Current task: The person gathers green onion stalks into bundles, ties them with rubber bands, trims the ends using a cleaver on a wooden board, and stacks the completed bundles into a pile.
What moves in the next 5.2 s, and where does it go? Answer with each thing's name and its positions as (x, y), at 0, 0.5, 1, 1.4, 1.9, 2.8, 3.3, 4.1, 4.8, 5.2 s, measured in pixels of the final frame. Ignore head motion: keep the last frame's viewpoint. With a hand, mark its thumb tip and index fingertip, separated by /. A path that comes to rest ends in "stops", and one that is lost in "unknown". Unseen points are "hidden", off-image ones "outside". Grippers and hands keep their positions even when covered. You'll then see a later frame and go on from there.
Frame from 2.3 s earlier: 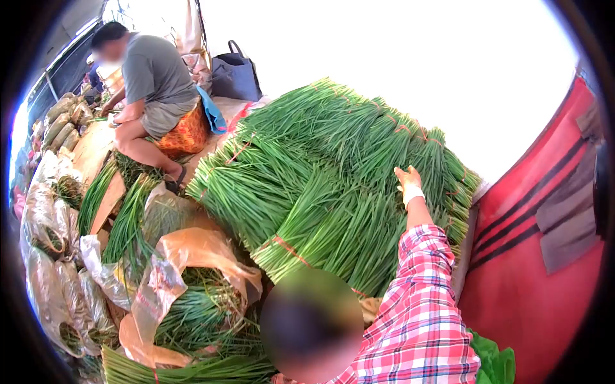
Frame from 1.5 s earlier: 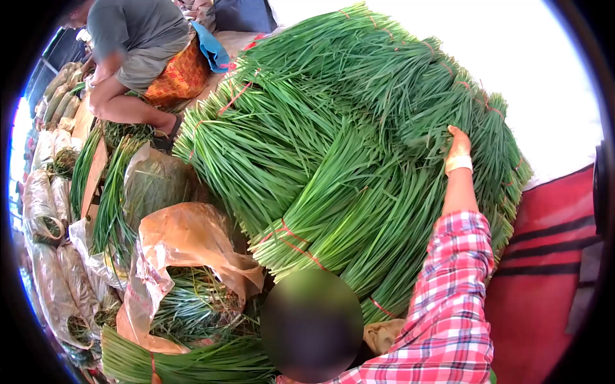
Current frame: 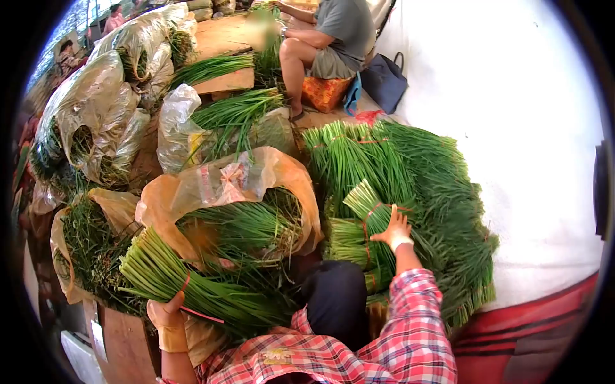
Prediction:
tied green onion bundle: (202, 288) (183, 303) (198, 319) (268, 311) (290, 306) (146, 354) (147, 349) (115, 348) (98, 314) (89, 293)
tied green onion bundle: (389, 223) (380, 147) (340, 189) (421, 235) (466, 228) stops
left hand: (180, 289)/(174, 278) (165, 296)/(161, 287) (166, 305)/(169, 284) (187, 262)/(193, 244) (168, 248)/(178, 226) (85, 302)/(86, 270) (89, 309)/(87, 276) (76, 333)/(67, 304) (69, 336)/(64, 315) (71, 325)/(70, 303)
right hand: (374, 239)/(397, 204) (384, 150)/(393, 126) (373, 197)/(375, 180) (470, 227)/(462, 224) (427, 250)/(429, 241) (343, 267)/(335, 262) (219, 315)/(235, 298) (278, 293)/(267, 284) (297, 284)/(296, 282) (223, 296)/(223, 290)

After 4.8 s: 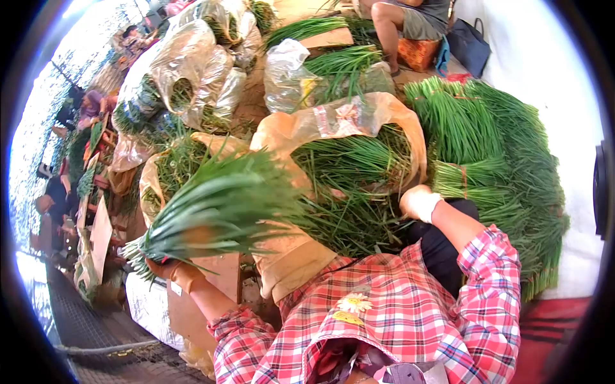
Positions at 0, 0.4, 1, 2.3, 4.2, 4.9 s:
tied green onion bundle: (213, 211) (206, 193) (329, 203) (521, 206) (555, 224) hidden
left hand: (147, 258)/(149, 239) (153, 250)/(160, 228) (141, 203)/(143, 182) (514, 203)/(547, 154) (345, 179)/(336, 167) (255, 322)/(255, 319)
right hand: (409, 208)/(407, 207) (354, 198)/(353, 195) (373, 216)/(356, 230) (568, 222)/(538, 213) (519, 227)/(522, 217) (396, 201)/(390, 188)

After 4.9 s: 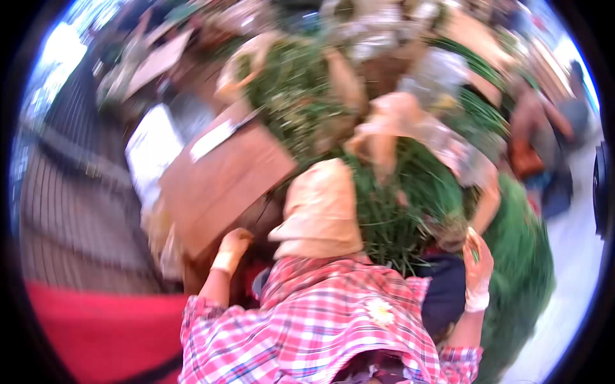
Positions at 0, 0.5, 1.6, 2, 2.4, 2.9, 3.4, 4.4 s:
loose bunch of untrimmed green onions: hidden hidden hidden (430, 183) (434, 183) (449, 166) (420, 190) (401, 166)
red tying band: hidden hidden (211, 181) (215, 147) (234, 165) stops
left hand: (248, 240)/(249, 236) (241, 281)/(241, 285) (219, 179)/(217, 178) (222, 148)/(218, 145) (237, 131)/(230, 123) (434, 181)/(424, 186) (423, 198)/(426, 202) (423, 183)/(422, 166)
right hand: (465, 247)/(470, 235) (408, 223)/(407, 212) (397, 222)/(395, 214) (453, 213)/(472, 201) (445, 212)/(465, 193) (458, 190)/(454, 194) (418, 227)/(430, 213) (388, 200)/(401, 174)

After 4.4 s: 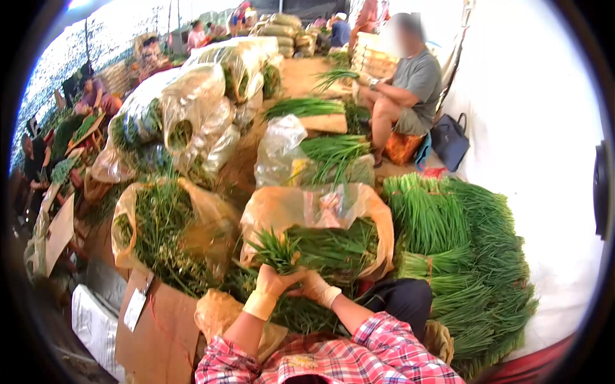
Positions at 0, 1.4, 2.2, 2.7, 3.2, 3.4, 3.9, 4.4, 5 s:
loose bunch of untrimmed green onions: (281, 259) (239, 300) (276, 259) (265, 288) (238, 315) stops
left hand: (299, 268)/(292, 253) (266, 304)/(259, 295) (279, 318)/(259, 282) (262, 344)/(249, 311) (234, 359)/(223, 343) (234, 356)/(219, 342) (229, 356)/(216, 340) (233, 361)/(220, 345) (235, 360)/(223, 340)
right hand: (289, 291)/(285, 265) (315, 284)/(260, 288) (273, 269)/(267, 259) (331, 222)/(307, 219) (310, 258)/(306, 234) (261, 295)/(260, 276) (275, 283)/(275, 269) (312, 243)/(318, 251) (328, 232)/(327, 234)

